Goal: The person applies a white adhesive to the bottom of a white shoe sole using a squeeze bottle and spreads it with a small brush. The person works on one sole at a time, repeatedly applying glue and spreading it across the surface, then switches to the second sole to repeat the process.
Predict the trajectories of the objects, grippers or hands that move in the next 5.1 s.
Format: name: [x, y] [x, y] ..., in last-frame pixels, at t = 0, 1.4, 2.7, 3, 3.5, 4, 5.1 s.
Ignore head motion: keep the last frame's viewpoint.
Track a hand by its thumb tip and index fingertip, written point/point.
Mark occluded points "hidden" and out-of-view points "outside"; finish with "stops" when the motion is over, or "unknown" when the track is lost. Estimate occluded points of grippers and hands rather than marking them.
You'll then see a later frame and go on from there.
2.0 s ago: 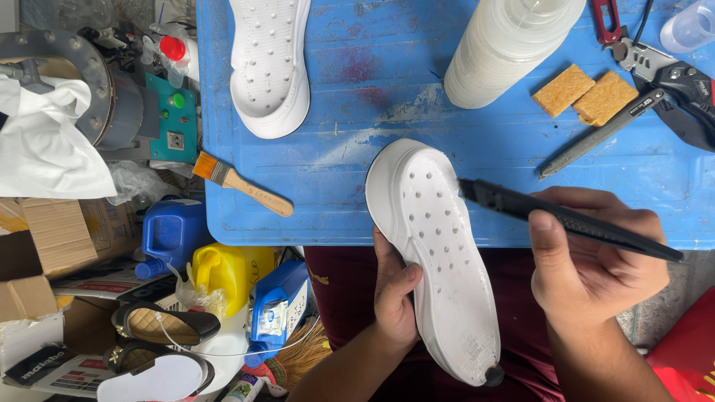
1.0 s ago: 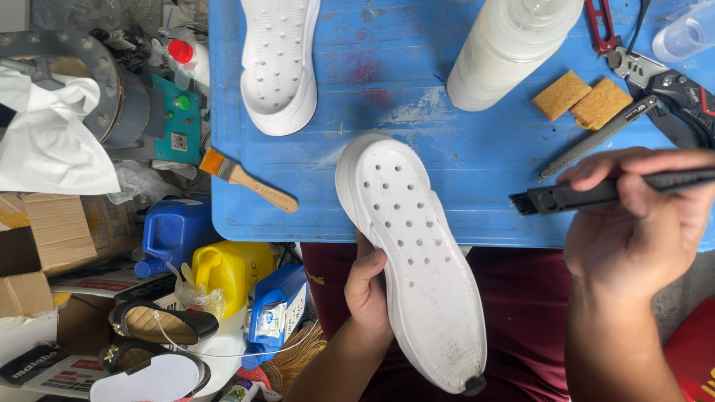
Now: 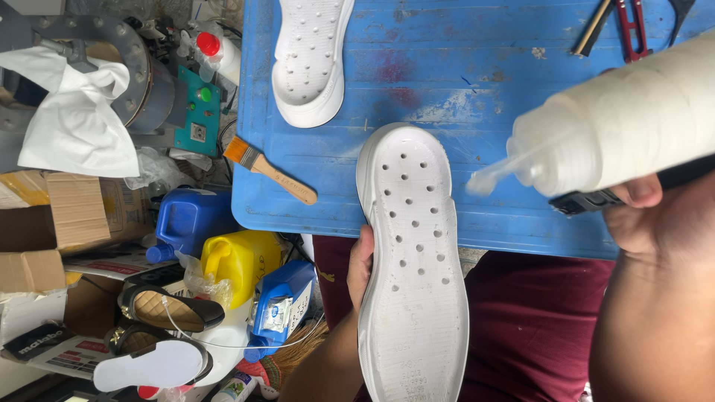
white shoe sole with black toe tab: [412, 274] [418, 271] [410, 255] [407, 246] [401, 226] [394, 213] [413, 232]
small black brush: [654, 183] outside hidden hidden hidden hidden [539, 246]
translucent white squeeze bottle: [626, 125] [610, 169] [613, 224] [608, 239] [609, 251] [611, 267] [532, 182]
left hand: [367, 229]/[420, 212] [374, 230]/[426, 212] [363, 211]/[418, 194] [359, 206]/[414, 185] [348, 195]/[401, 168] [339, 189]/[395, 155] [362, 203]/[421, 178]
right hand: [711, 128]/[631, 111] [656, 204]/[630, 221] [641, 278]/[630, 272] [636, 284]/[627, 270] [633, 295]/[623, 274] [633, 321]/[621, 285] [601, 157]/[542, 156]

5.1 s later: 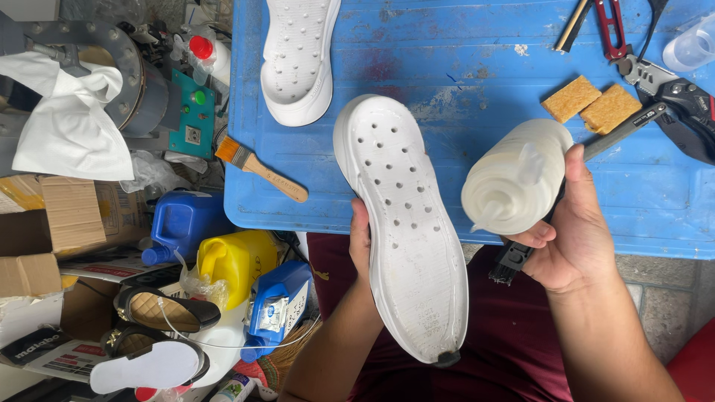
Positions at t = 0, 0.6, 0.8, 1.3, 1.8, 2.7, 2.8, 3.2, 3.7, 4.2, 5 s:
white shoe sole with black toe tab: [404, 229] [417, 264] [421, 263] [437, 270] [441, 269] [438, 267] [438, 267] [437, 267] [434, 266] [430, 264] [426, 259]
small black brush: [527, 240] [529, 169] [549, 198] [579, 191] [542, 196] [557, 212] [552, 209] [571, 216] [555, 226] [559, 236] [579, 247]
translucent white squeeze bottle: [517, 176] [578, 65] stops
left hand: [353, 201]/[411, 176] [375, 238]/[406, 201] [376, 234]/[416, 203] [404, 245]/[414, 195] [411, 252]/[417, 200] [407, 250]/[417, 202] [407, 251]/[418, 203] [403, 249]/[419, 208] [397, 247]/[421, 208] [389, 246]/[421, 211] [380, 240]/[423, 205]
right hand: [585, 150]/[528, 151] [598, 86]/[498, 105] [640, 130]/[535, 147] [563, 188]/[569, 176] [510, 196]/[529, 185] [524, 206]/[553, 198] [520, 206]/[547, 200] [531, 206]/[558, 205] [523, 224]/[551, 214] [529, 230]/[556, 221] [540, 241]/[567, 232]

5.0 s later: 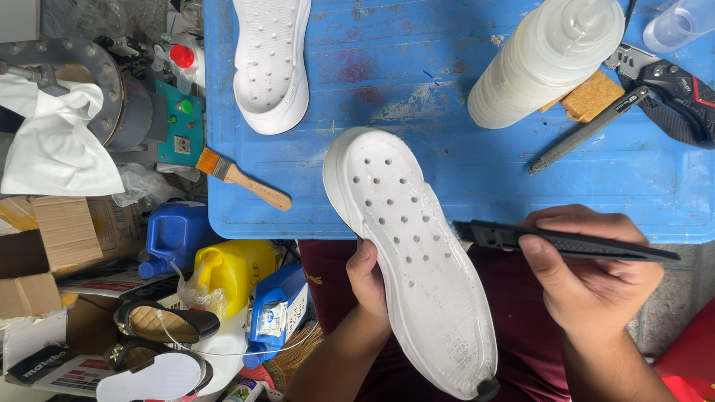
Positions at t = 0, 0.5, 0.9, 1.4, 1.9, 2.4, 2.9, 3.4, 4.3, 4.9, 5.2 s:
white shoe sole with black toe tab: [414, 262] [410, 255] [408, 252] [403, 247] [403, 247] [394, 234] [387, 230] [376, 222] [370, 215] [368, 216] [363, 214]
small black brush: [566, 243] [569, 250] [577, 266] [577, 272] [559, 266] [572, 270] [581, 265] [571, 257] [570, 252] [573, 258] [568, 255]
left hand: [365, 247]/[408, 207] [357, 243]/[404, 203] [356, 241]/[403, 201] [352, 244]/[396, 200] [353, 245]/[399, 202] [348, 242]/[383, 198] [343, 245]/[374, 197] [334, 246]/[361, 186] [338, 245]/[323, 156] [337, 246]/[324, 153] [334, 246]/[319, 154]
right hand: [527, 238]/[553, 228] [528, 245]/[555, 233] [531, 260]/[557, 249] [528, 256]/[557, 244] [518, 258]/[546, 244] [527, 260]/[552, 247] [531, 254]/[558, 241] stops

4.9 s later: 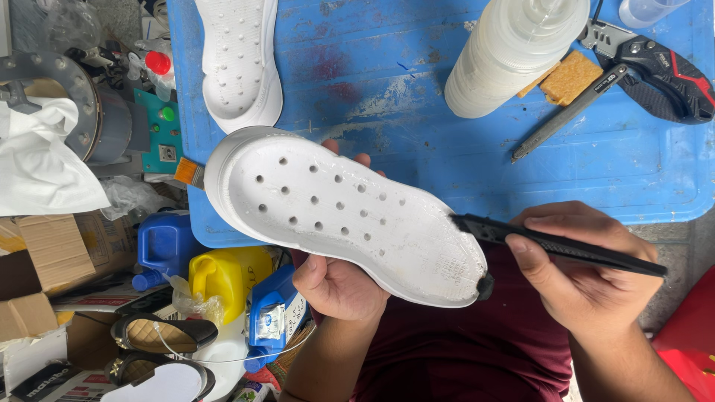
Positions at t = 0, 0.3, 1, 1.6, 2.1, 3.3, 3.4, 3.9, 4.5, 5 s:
white shoe sole with black toe tab: [346, 218] [341, 216] [325, 217] [311, 220] [312, 240] [320, 234] [319, 235] [314, 234] [310, 234] [303, 269]
small black brush: [559, 246] [554, 243] [571, 256] [564, 268] [560, 260] [568, 246] [579, 240] [600, 241] [591, 259] [544, 268]
left hand: [314, 252]/[298, 157] [311, 252]/[293, 158] [293, 257]/[275, 163] [284, 265]/[263, 173] [289, 288]/[267, 194] [290, 282]/[282, 185] [287, 281]/[281, 185] [285, 281]/[278, 187] [285, 281]/[277, 190] [301, 312]/[275, 205]
right hand: [516, 241]/[540, 227] [514, 241]/[540, 228] [526, 247]/[550, 233] [524, 256]/[551, 246] [518, 253]/[543, 237] [531, 240]/[555, 233] [540, 231]/[565, 227] [559, 227]/[589, 225] [556, 246]/[587, 244] [505, 249]/[539, 242]

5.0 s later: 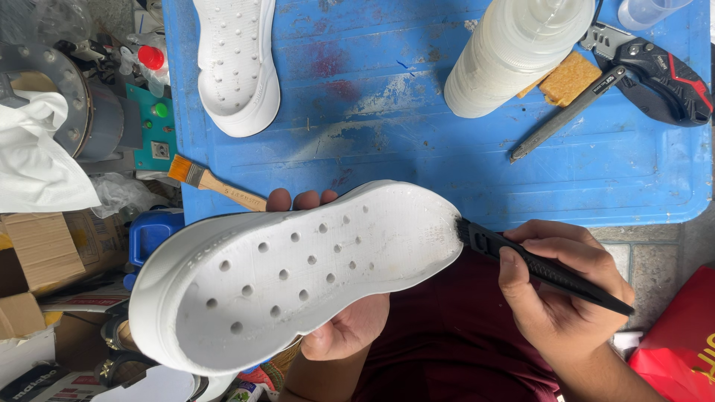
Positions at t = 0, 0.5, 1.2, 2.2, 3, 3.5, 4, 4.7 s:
white shoe sole with black toe tab: [302, 271] [307, 294] [303, 245] [266, 259] [205, 241] [217, 238] [219, 238] [245, 221]
small black brush: [544, 268] [526, 268] [572, 239] [539, 234] [536, 142] [606, 177] [611, 188] [526, 146]
translucent white squeeze bottle: [518, 50] [518, 50] [518, 50] [518, 50] [527, 75] [552, 116] [553, 127] [483, 109]
left hand: [301, 316]/[272, 206] [319, 354]/[276, 262] [249, 280]/[237, 191] [236, 328]/[222, 236] [195, 302]/[174, 198] [208, 298]/[184, 198] [209, 296]/[189, 196] [231, 276]/[214, 187]
right hand: [505, 249]/[539, 242] [491, 243]/[523, 241] [544, 235]/[528, 230] [521, 229]/[487, 211] [602, 65]/[530, 61] [538, 167]/[558, 134] [535, 175]/[551, 148] [537, 93]/[484, 99]

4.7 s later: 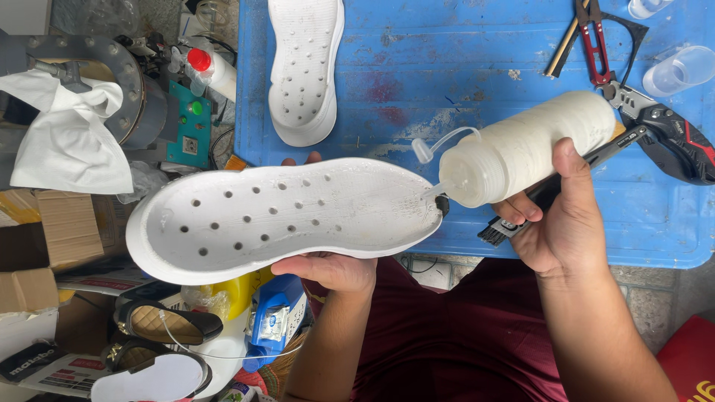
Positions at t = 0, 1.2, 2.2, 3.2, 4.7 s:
white shoe sole with black toe tab: [286, 218] [303, 245] [309, 265] [307, 266] [393, 204]
small black brush: [556, 186] [562, 215] [529, 219] [544, 220] [492, 253]
translucent white squeeze bottle: [527, 148] [546, 80] stops
left hand: [269, 268]/[261, 183] [308, 302]/[285, 196] [341, 315]/[285, 228] [335, 301]/[289, 221] [330, 191]/[400, 152]
right hand: [574, 142]/[522, 139] [611, 202]/[550, 193] [497, 207]/[510, 200] [512, 207]/[526, 200] [476, 274]/[482, 248]

